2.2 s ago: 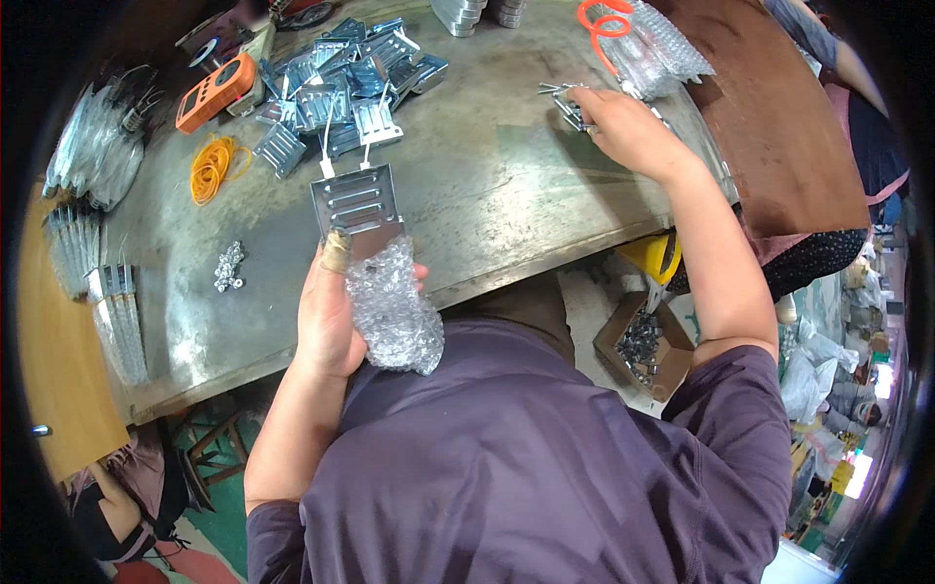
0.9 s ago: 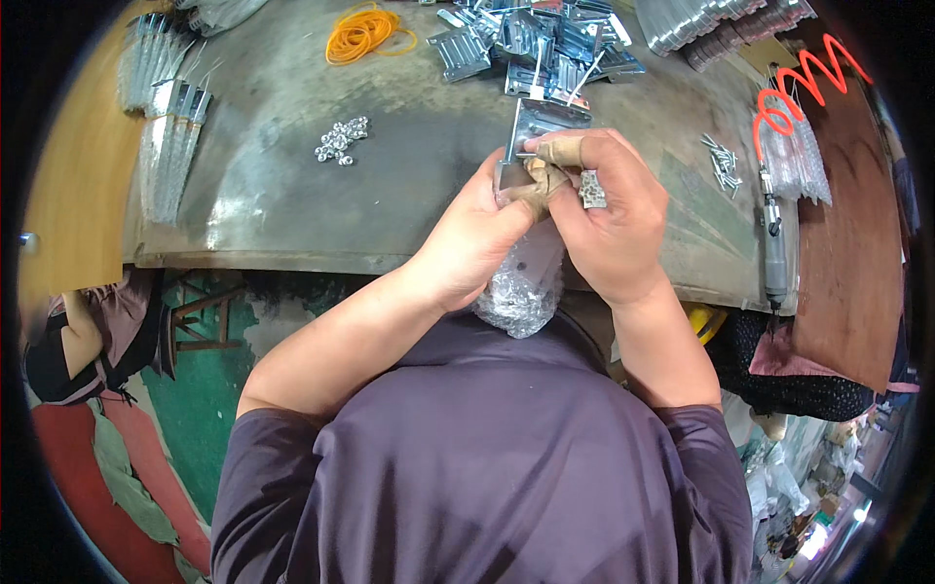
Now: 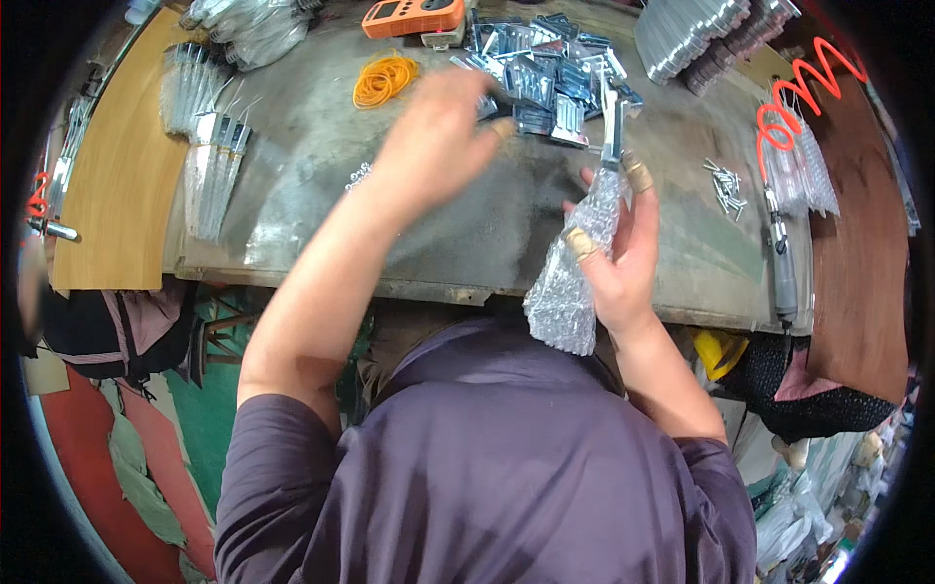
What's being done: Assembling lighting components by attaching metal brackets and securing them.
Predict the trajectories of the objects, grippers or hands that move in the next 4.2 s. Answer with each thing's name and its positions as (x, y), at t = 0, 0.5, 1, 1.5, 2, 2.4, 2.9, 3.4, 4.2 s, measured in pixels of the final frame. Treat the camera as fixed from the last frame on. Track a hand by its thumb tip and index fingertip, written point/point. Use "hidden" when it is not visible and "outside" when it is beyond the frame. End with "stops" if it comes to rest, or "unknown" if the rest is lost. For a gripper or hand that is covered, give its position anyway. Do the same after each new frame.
bubble-wrapped element with white wires: (584, 241) (572, 267) (537, 275) (519, 275) (514, 283) (501, 285) (504, 283) (502, 273) (505, 268)
ribbed metal bracket: (615, 131) (585, 151) (521, 167) (496, 172) (487, 179) (494, 188) (497, 181) stops
ribbed metal bracket: (489, 99) (509, 146) (501, 172) (484, 179) (476, 180) (477, 185) (480, 171) stops
pneumatic screwdriver with orange hose: (782, 263) (782, 263) (782, 263) (782, 263) (782, 263) (782, 263) (794, 240) (653, 179) (647, 184)
small silver screws: (547, 182) (563, 170) hidden hidden hidden hidden hidden hidden hidden
left hand: (503, 126)/(491, 85) (506, 162)/(497, 101) (506, 179)/(490, 136) (470, 169)/(463, 144) (487, 181)/(456, 145) (487, 193)/(463, 151) (490, 172)/(473, 147) (485, 180)/(469, 152) (490, 185)/(473, 154)
right hand: (570, 238)/(622, 158) (564, 269)/(587, 171) (526, 277)/(551, 185) (508, 281)/(521, 194) (496, 289)/(516, 201) (519, 306)/(535, 209) (789, 257)/(793, 244) (721, 156)/(690, 130) (708, 165)/(678, 140)

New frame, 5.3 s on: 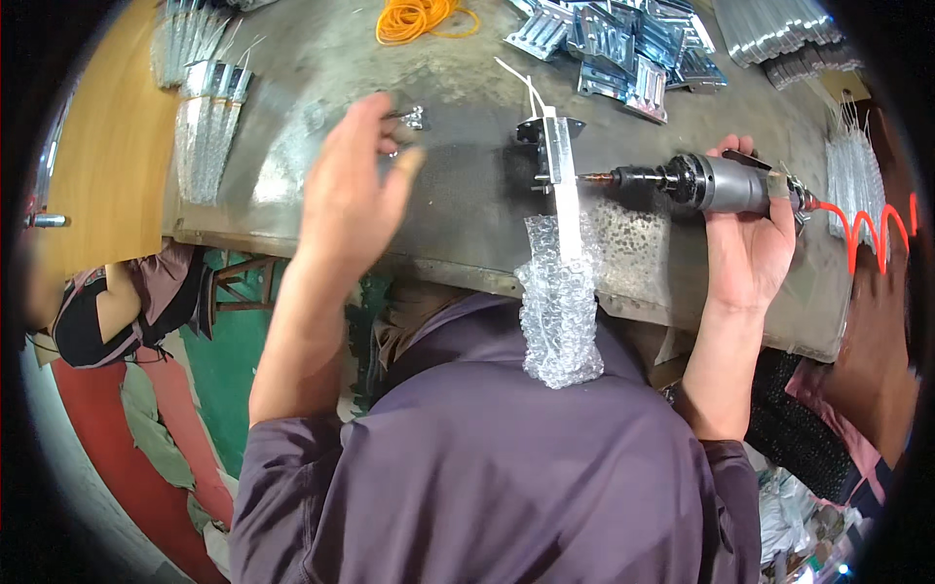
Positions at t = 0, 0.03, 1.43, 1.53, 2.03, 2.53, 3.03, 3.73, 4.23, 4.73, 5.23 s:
bubble-wrapped element with white wires: (561, 260) (561, 260) (561, 260) (561, 260) (561, 260) (561, 260) (563, 250) (558, 261) (512, 269) (537, 157) (540, 163)
ribbed metal bracket: (565, 150) (565, 150) (565, 150) (565, 150) (565, 150) (565, 150) (557, 133) (548, 144) (398, 237) (557, 237) (553, 239)
ribbed metal bracket: (545, 149) (545, 149) (545, 149) (545, 149) (545, 149) (545, 149) (530, 130) (523, 127) (530, 181) (536, 238) (533, 244)
pneumatic screwdriver with orange hose: (716, 184) (715, 182) (708, 179) (710, 178) (709, 178) (708, 175) (702, 170) (712, 174) (763, 233) (721, 217) (706, 211)
left hand: (430, 156)/(410, 105) (398, 156)/(384, 109) (524, 189)/(493, 137) (515, 191)/(489, 142) (510, 194)/(477, 146) (528, 186)/(496, 132) (520, 181)/(534, 166) (554, 247)/(556, 141) (489, 354)/(487, 161) (522, 255)/(554, 173) (519, 239)/(497, 132)
right hand: (778, 179)/(751, 146) (776, 178)/(750, 144) (776, 178)/(743, 133) (775, 176)/(742, 132) (774, 177)/(742, 132) (773, 177)/(739, 130) (760, 170)/(740, 140) (771, 167)/(743, 120) (831, 239)/(798, 159) (781, 204)/(753, 156) (764, 195)/(734, 157)

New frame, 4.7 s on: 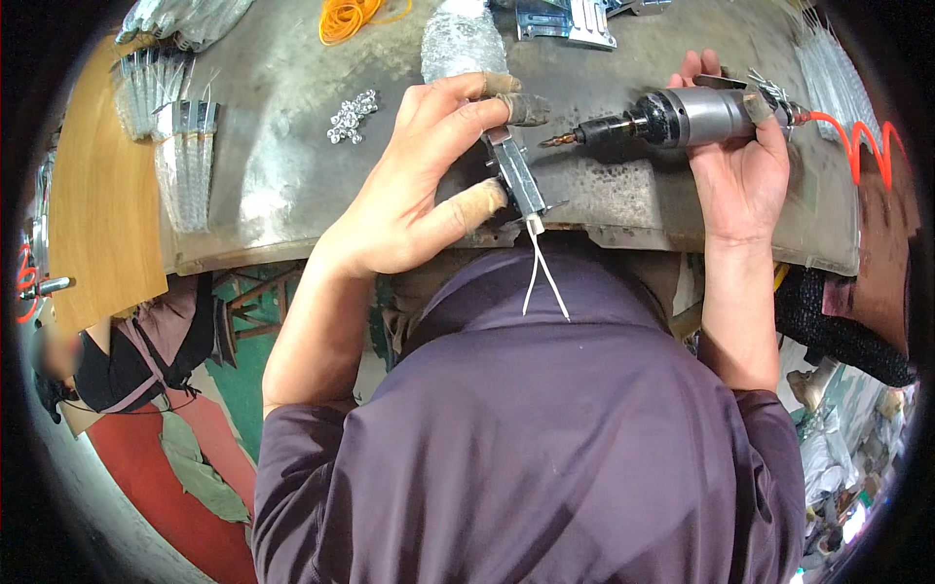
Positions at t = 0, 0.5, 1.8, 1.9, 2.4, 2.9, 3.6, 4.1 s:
bubble-wrapped element with white wires: (479, 99) (483, 103) (483, 103) (483, 103) (486, 98) (495, 93) (494, 89) (495, 83)
pneumatic screwdriver with orange hose: (690, 117) (670, 112) (669, 115) (665, 112) (666, 107) (673, 112) (839, 177) (839, 228)
small silver screws: (490, 130) (490, 130) (490, 130) (490, 130) (490, 130) (490, 130) (490, 130) (489, 156)
left hand: (495, 202)/(505, 114) (489, 188)/(440, 90) (480, 183)/(451, 161) (488, 183)/(453, 154) (476, 168)/(489, 150) (482, 160)/(486, 150) (462, 158)/(419, 109) (461, 119)/(433, 69)
right hand: (756, 101)/(715, 62) (737, 96)/(697, 67) (734, 95)/(697, 71) (737, 97)/(693, 62) (739, 103)/(709, 68) (735, 108)/(712, 79) (828, 183)/(845, 162) (541, 228)/(550, 203)

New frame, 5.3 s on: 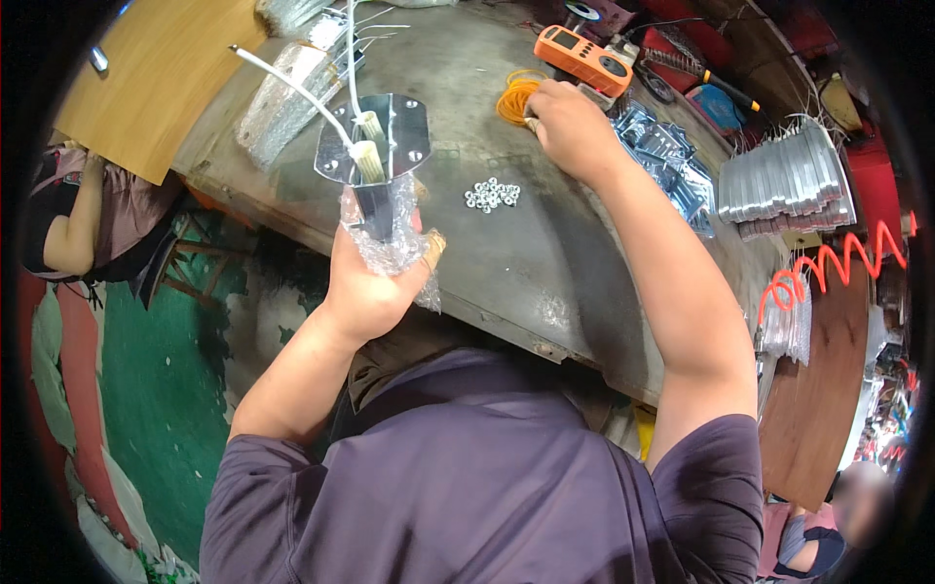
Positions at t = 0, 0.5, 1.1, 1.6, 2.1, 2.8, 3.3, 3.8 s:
bubble-wrapped element with white wires: (386, 219) (450, 181) (463, 196) (472, 202) (529, 189) (485, 187) (517, 194) (515, 176)
ribbed metal bracket: (406, 153) (489, 128) (506, 139) (515, 140) (567, 126) (507, 114) (549, 117) (557, 114)
ribbed metal bracket: (343, 161) (456, 116) (481, 128) (495, 131) (535, 112) hidden hidden (535, 105)
yellow rubber bands: (529, 111) (571, 134) (588, 182) (590, 187) (598, 210) (545, 213) (569, 210) (584, 149)
left hand: (437, 247)/(411, 192) (485, 224)/(447, 151) (503, 234)/(473, 169) (505, 242)/(485, 179) (559, 228)/(572, 209) (505, 209)/(539, 199) (543, 226)/(559, 212) (562, 205)/(553, 169)
right hand: (542, 121)/(536, 113) (617, 80)/(594, 73) (607, 113)/(597, 113) (641, 137)/(617, 126) (696, 157)/(692, 185) (715, 174)/(721, 158) (584, 204)/(573, 206) (639, 165)/(623, 165)

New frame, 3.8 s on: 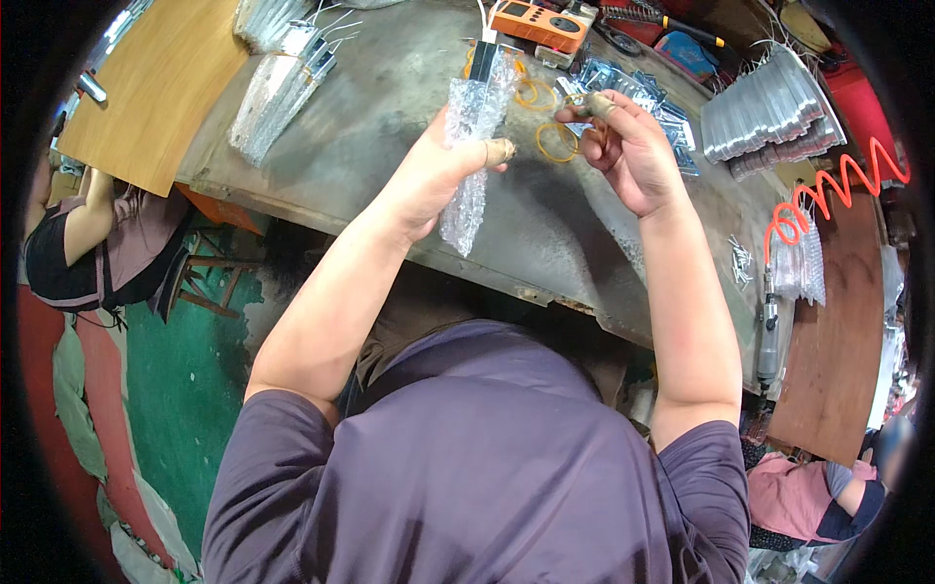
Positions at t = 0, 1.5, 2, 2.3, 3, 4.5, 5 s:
bubble-wrapped element with white wires: (472, 131) (483, 163) (521, 178) (521, 192) (492, 225) (539, 239) (261, 85)
ribbed metal bracket: (494, 66) (498, 88) (569, 129) (574, 138) (553, 177) (600, 199) (262, 29)
ribbed metal bracket: (473, 63) hidden (531, 110) (535, 123) (527, 157) hidden hidden
yellow rubber bands: (538, 99) (537, 207) (659, 198) (618, 184) (532, 157) (569, 236) hidden
left hand: (511, 143)/(506, 118) (511, 193)/(525, 160) (551, 210)/(510, 146) (551, 221)/(512, 152) (548, 221)/(498, 145) (559, 242)/(535, 159) (286, 54)/(257, 35)
right hand: (594, 104)/(579, 108) (577, 172)/(556, 178) (677, 172)/(674, 179) (646, 183)/(635, 181) (585, 222)/(526, 189) (619, 181)/(587, 178) (610, 259)/(604, 258)

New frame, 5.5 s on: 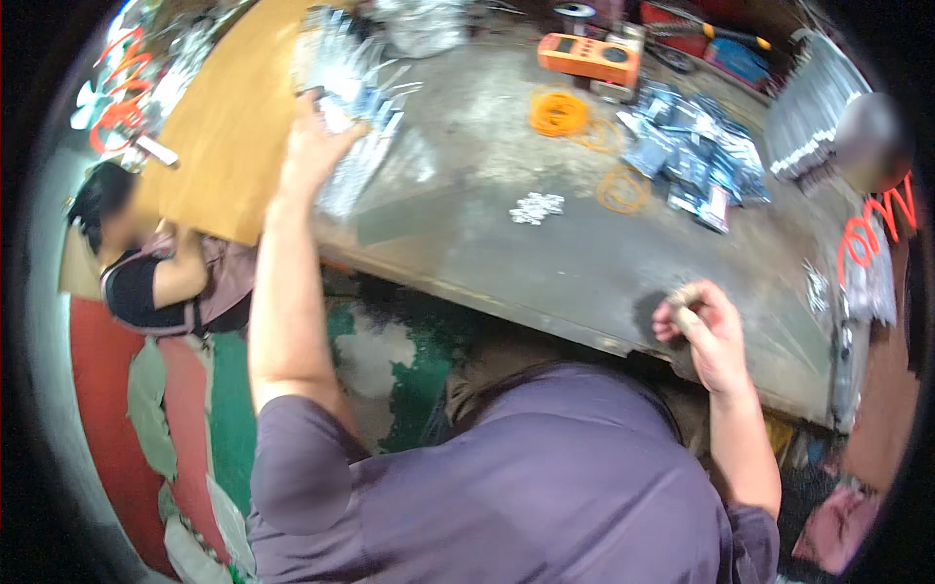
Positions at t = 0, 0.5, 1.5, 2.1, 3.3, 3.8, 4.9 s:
bubble-wrapped element with white wires: (348, 139) (323, 133) (336, 136) stops
bubble-wrapped element with white wires: hidden (877, 274) (687, 265) (655, 265) (674, 342) (668, 337) (666, 329)
ribbed metal bracket: hidden hidden (730, 210) (718, 197) (730, 271) (723, 268) (711, 251)
left hand: (365, 125)/(320, 91) (351, 132)/(310, 92) (670, 282)/(656, 207) (666, 255)/(677, 234) (677, 262)/(699, 296) (674, 267)/(688, 294) (666, 255)/(686, 296)
right hand: (680, 311)/(675, 303) (883, 244)/(891, 245) (692, 289)/(700, 247) (717, 202)/(703, 184) (832, 259)/(831, 240) (814, 289)/(820, 270) (805, 284)/(819, 263)

